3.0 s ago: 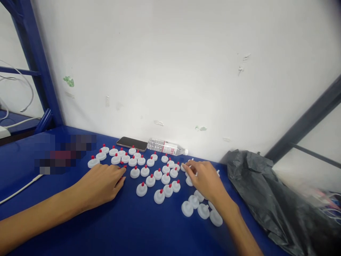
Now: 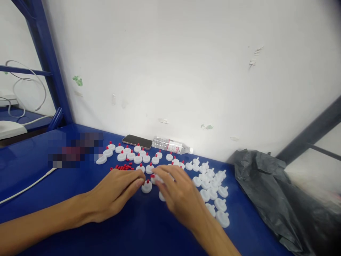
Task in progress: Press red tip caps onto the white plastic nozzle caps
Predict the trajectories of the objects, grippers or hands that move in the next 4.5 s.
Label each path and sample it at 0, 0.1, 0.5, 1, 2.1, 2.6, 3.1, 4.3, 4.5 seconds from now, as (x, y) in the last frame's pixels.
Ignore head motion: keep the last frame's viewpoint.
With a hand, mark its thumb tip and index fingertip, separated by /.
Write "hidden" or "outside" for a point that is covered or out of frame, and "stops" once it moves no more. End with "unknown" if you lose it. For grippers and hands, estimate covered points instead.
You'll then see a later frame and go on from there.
white plastic nozzle cap: (159, 178) (171, 173) (190, 172) (185, 178) stops
white plastic nozzle cap: (197, 181) (197, 181) (197, 180) (197, 180) (155, 189) (155, 186) (154, 189) (149, 178) (136, 179)
left hand: (140, 179)/(141, 187) (139, 175)/(139, 182) (135, 174)/(132, 174) (133, 174)/(132, 175) (141, 186)/(149, 182) (141, 188)/(149, 183) (141, 186)/(147, 185) (141, 175)/(132, 187) (137, 170)/(123, 181)
right hand: (160, 180)/(153, 171) (170, 173)/(164, 167) (189, 167)/(190, 168) (194, 170)/(199, 173) (152, 197)/(152, 182) (150, 194)/(152, 179) (148, 197)/(150, 179) (164, 181)/(163, 164) (198, 159)/(195, 157)

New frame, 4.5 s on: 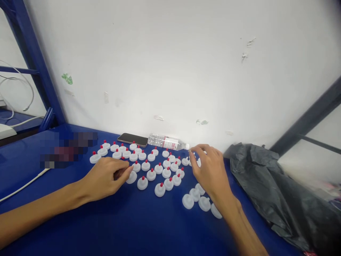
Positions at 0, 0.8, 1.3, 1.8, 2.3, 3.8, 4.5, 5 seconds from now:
white plastic nozzle cap: hidden (197, 169) (183, 161) (148, 190) (150, 189) (144, 187) (147, 195) (147, 195)
small red tip cap: hidden hidden hidden (141, 187) hidden (140, 183) (142, 191) (148, 189)
left hand: (132, 168)/(118, 179) (128, 166)/(128, 167) (131, 165)/(130, 166) (136, 187)/(143, 186) (136, 190)/(148, 187) (135, 186)/(138, 194) (140, 195)/(141, 198) (137, 185)/(143, 185)
right hand: (193, 154)/(190, 152) (195, 171)/(197, 170) (178, 161)/(178, 154) (136, 203)/(139, 175) (140, 197)/(141, 174) (148, 192)/(138, 197) (184, 155)/(180, 156) (183, 161)/(180, 158)

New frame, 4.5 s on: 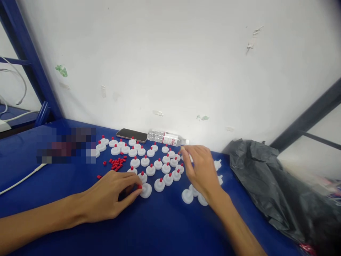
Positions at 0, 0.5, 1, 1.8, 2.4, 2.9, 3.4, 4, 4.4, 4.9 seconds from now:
white plastic nozzle cap: hidden hidden (184, 158) (163, 166) (146, 173) (141, 183) (139, 185) (129, 185) (128, 188) (128, 188)
small red tip cap: hidden hidden hidden hidden (139, 171) hidden hidden hidden (129, 182) (129, 182)
left hand: (139, 191)/(140, 194) (136, 181)/(142, 181) (125, 160)/(125, 159) (133, 164)/(136, 162) (135, 174)/(142, 169) unknown
right hand: (184, 151)/(180, 152) (182, 157)/(180, 154) (183, 155)/(179, 154) (164, 168)/(157, 161) (151, 182)/(141, 176) (152, 189)/(144, 199) (144, 193)/(139, 202) (191, 149)/(188, 148) (191, 154)/(190, 152) (186, 156)/(187, 153)

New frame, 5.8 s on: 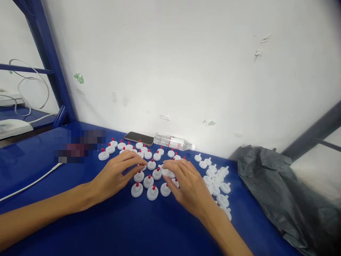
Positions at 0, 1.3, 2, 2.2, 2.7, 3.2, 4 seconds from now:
white plastic nozzle cap: (168, 171) (156, 177) (155, 170) (154, 173) (152, 177) (149, 178) (176, 165)
left hand: (142, 166)/(148, 166) (144, 178)/(150, 176) (146, 183)/(150, 168) (144, 183)/(150, 163) (144, 187)/(156, 171) (143, 188)/(155, 173) (138, 165)/(146, 155)
right hand: (168, 176)/(162, 168) (160, 185)/(152, 185) (156, 191)/(146, 181) (141, 204)/(142, 182) (146, 194)/(142, 189) (145, 196)/(143, 189) (177, 165)/(175, 162)

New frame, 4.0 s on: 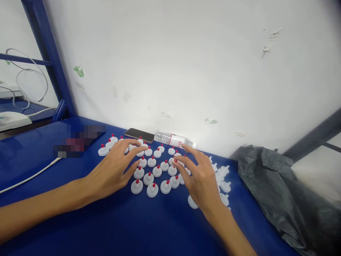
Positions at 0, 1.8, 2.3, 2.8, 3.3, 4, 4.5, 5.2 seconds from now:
white plastic nozzle cap: hidden hidden (194, 155) (158, 175) (154, 177) (152, 180) (150, 181) (174, 164)
right hand: (178, 163)/(176, 160) (194, 157)/(192, 153) (189, 156)/(184, 149) (157, 181)/(150, 169) (155, 185)/(149, 174) (157, 191)/(145, 189) (156, 189)/(146, 193) (172, 165)/(169, 157)

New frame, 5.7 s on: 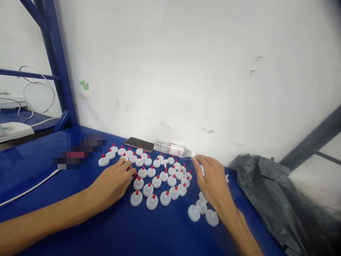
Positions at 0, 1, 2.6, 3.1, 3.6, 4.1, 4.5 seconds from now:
white plastic nozzle cap: (201, 171) (198, 166) (157, 189) (156, 189) (152, 194) (152, 196) (169, 174)
left hand: (130, 175)/(133, 178) (135, 171)/(137, 175) (144, 188)/(151, 192) (145, 189)/(149, 193) (133, 194)/(148, 197) unknown
right hand: (196, 163)/(192, 160) (196, 166)/(195, 162) (155, 195)/(153, 182) (153, 197)/(153, 181) (144, 209)/(146, 185) (142, 208)/(146, 191) (166, 177)/(167, 170)

